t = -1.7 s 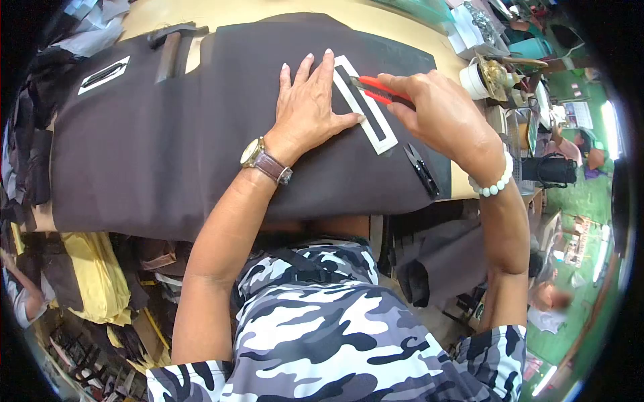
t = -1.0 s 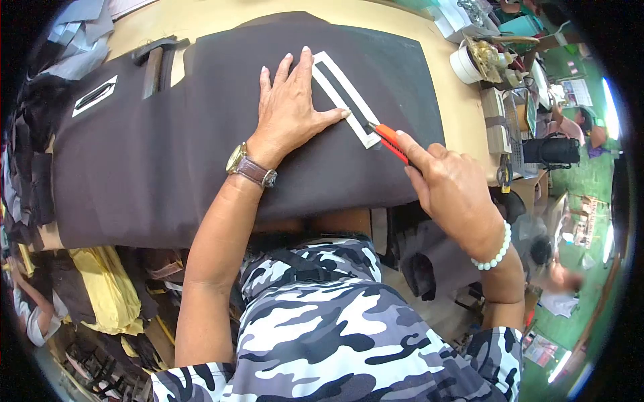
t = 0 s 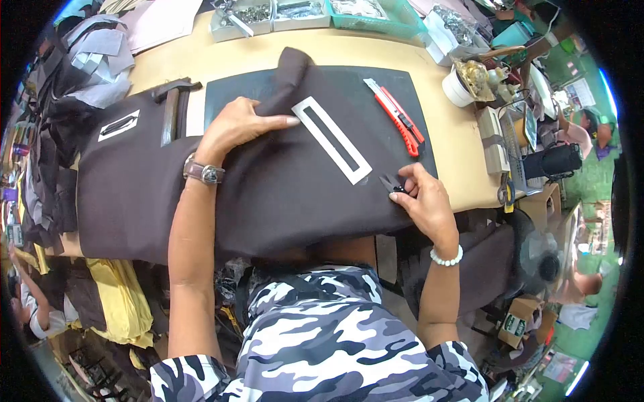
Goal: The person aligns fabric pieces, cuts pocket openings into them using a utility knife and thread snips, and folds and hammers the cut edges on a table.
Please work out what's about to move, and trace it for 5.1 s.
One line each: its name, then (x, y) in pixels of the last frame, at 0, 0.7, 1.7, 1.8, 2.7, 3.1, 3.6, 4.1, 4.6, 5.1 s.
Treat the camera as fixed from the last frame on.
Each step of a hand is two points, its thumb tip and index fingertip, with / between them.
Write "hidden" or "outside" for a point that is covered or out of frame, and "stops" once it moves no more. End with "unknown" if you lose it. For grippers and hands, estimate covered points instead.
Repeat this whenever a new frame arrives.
dark brown fabric panel with white pocket frame: (297, 166) (293, 190) (288, 201) (288, 202) (299, 204) (301, 189) (302, 194) (265, 186) (148, 142) (177, 121)
black thread snips: (394, 186) (345, 157) (325, 171) (320, 171) (326, 182) (369, 203) (359, 173) (381, 207) (402, 172) (380, 187)
left hand: (279, 117)/(256, 120) (310, 117)/(303, 120) (301, 153)/(304, 148) (300, 150)/(303, 147) (304, 167)/(302, 161) (313, 157)/(316, 149) (320, 169)/(330, 166) (248, 113)/(207, 82) (82, 38)/(92, 22) (248, 109)/(243, 115)
right hand: (397, 195)/(405, 178) (347, 144)/(338, 136) (331, 165)/(334, 158) (324, 170)/(331, 161) (333, 186)/(339, 181) (340, 193)/(349, 174) (342, 166)/(340, 154) (355, 218)/(354, 208) (391, 173)/(385, 152) (381, 161)/(366, 145)

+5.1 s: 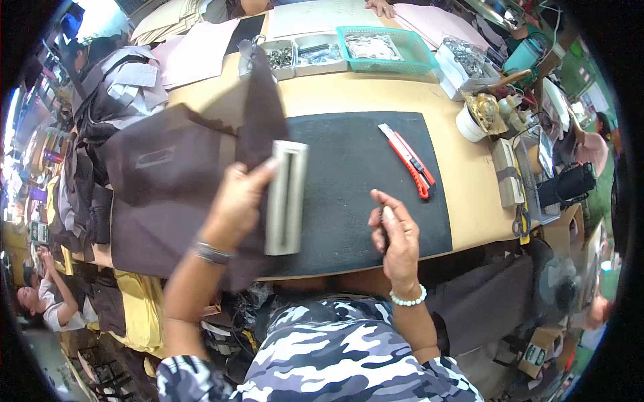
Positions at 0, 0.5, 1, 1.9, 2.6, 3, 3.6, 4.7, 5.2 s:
dark brown fabric panel with white pocket frame: (211, 166) (252, 210) (245, 208) (250, 212) (262, 210) (259, 212) (260, 208) (269, 207) (269, 210)
black thread snips: (384, 231) (351, 227) (347, 226) (335, 224) (337, 230) (335, 230) (357, 247) (352, 246) (364, 196)
left hand: (272, 161)/(268, 164) (316, 189)/(319, 181) (322, 204)/(325, 196) (315, 208)/(319, 200) (316, 216)/(312, 201) (314, 221)/(310, 206) (318, 212)/(317, 199) (333, 211)/(322, 213) (339, 216)/(340, 211)
right hand: (385, 208)/(373, 193) (359, 216)/(359, 207) (356, 215)/(358, 207) (341, 221)/(347, 212) (345, 235)/(351, 220) (343, 233)/(351, 218) (343, 242)/(370, 210) (359, 233)/(350, 219) (346, 208)/(354, 201)

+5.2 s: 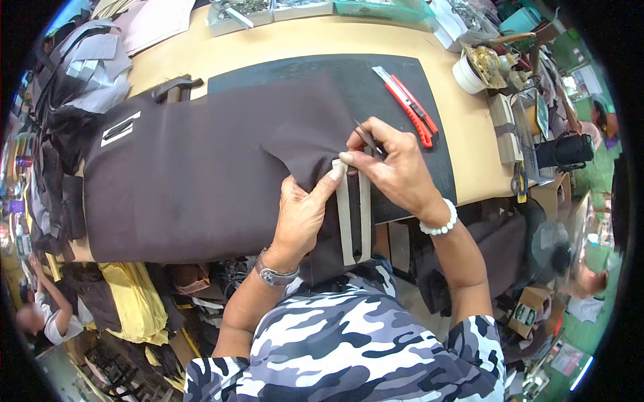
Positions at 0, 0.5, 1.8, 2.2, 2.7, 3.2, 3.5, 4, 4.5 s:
dark brown fabric panel with white pocket frame: (252, 166) (257, 165) (261, 176) (261, 172) (253, 175) (248, 177) (246, 175) (273, 67) (324, 91)
black thread snips: (371, 141) hidden (406, 167) stops
left hand: (341, 166)/(339, 161) (317, 148)/(319, 139) (318, 183)/(329, 177) (319, 184)/(329, 179) (282, 175)/(278, 162) (279, 180)/(274, 156) (347, 225)/(334, 187) (318, 204)/(311, 173) (291, 165)/(283, 151)
right hand: (347, 157)/(356, 149) (384, 157)/(387, 130) (372, 203)/(364, 184) (373, 194)/(379, 160) (344, 181)/(355, 140) (291, 174)/(295, 118) (252, 106)/(263, 85) outside (443, 43)/(444, 47)

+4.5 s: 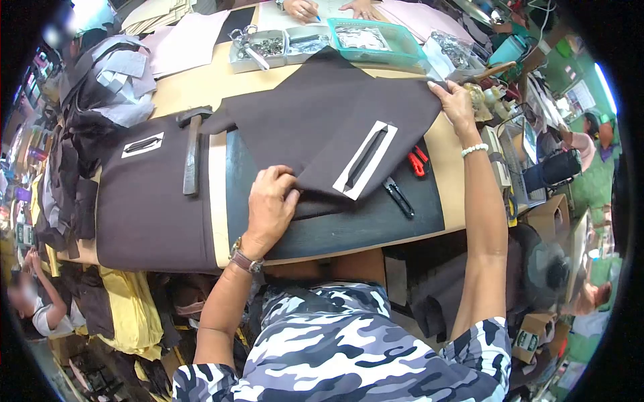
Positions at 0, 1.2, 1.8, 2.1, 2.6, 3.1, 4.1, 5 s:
dark brown fabric panel with white pocket frame: (327, 131) (333, 167) (333, 167) (333, 167) (335, 167) (333, 171) (328, 174) (319, 174)
left hand: (297, 192)/(291, 180) (253, 173)/(255, 149) (309, 245)/(308, 230) (332, 212)/(328, 206) (340, 199)/(334, 199) (323, 212)/(327, 204) (301, 219)/(297, 213) (281, 223)/(276, 217)
right hand: (430, 85)/(431, 88) (455, 164)/(466, 149) (382, 194)/(381, 184) (361, 205)/(357, 191) (364, 202)/(357, 187) (360, 206)/(351, 194) (336, 202)/(337, 168) (343, 200)/(349, 164)

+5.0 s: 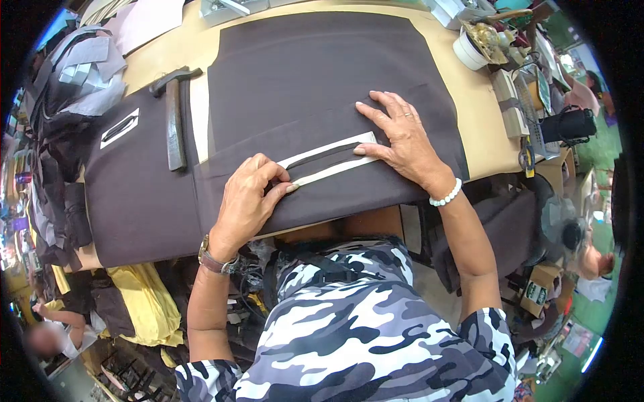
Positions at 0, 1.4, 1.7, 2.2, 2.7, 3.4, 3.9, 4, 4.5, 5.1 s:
left hand: (288, 185)/(281, 178) (312, 182)/(304, 177) (314, 181)/(306, 175) (284, 193)/(277, 189) (282, 195)/(266, 183) (285, 200)/(273, 181) (287, 203)/(297, 177) (286, 203)/(296, 175) (276, 208)/(258, 169) (268, 221)/(257, 183)
right hand: (358, 150)/(360, 106) (344, 158)/(356, 112) (342, 157)/(352, 111) (317, 168)/(318, 119) (299, 175)/(312, 111) (330, 171)/(333, 124) (343, 182)/(321, 151) (361, 175)/(343, 138) (382, 164)/(379, 122) (387, 182)/(384, 148)

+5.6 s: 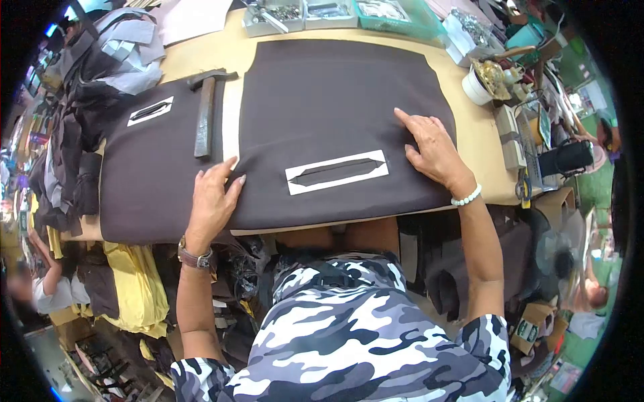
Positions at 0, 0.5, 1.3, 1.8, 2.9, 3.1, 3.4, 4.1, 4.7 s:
dark brown fabric panel with white pocket frame: (342, 136) (122, 80) (107, 304) (146, 173) (154, 167) stops
hammer with wooden handle: (206, 112) (206, 112) (206, 112) hidden (211, 117) (229, 91) (206, 54) (153, 105) (122, 117)

